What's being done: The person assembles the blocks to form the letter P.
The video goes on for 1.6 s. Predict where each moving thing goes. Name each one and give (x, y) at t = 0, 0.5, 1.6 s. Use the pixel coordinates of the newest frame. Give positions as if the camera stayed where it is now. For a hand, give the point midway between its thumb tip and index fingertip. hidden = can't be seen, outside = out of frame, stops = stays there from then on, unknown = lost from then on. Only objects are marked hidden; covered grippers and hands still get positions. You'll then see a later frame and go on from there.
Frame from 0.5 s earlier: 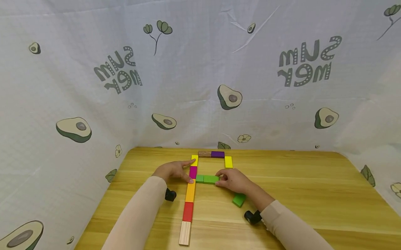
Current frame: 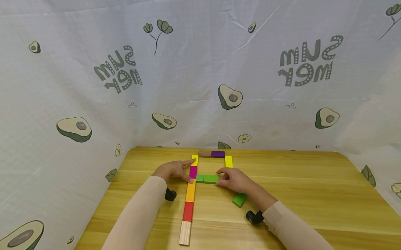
green rectangular block: (239, 199) (241, 197) (226, 175)
right hand: (224, 180) (248, 196) (236, 179)

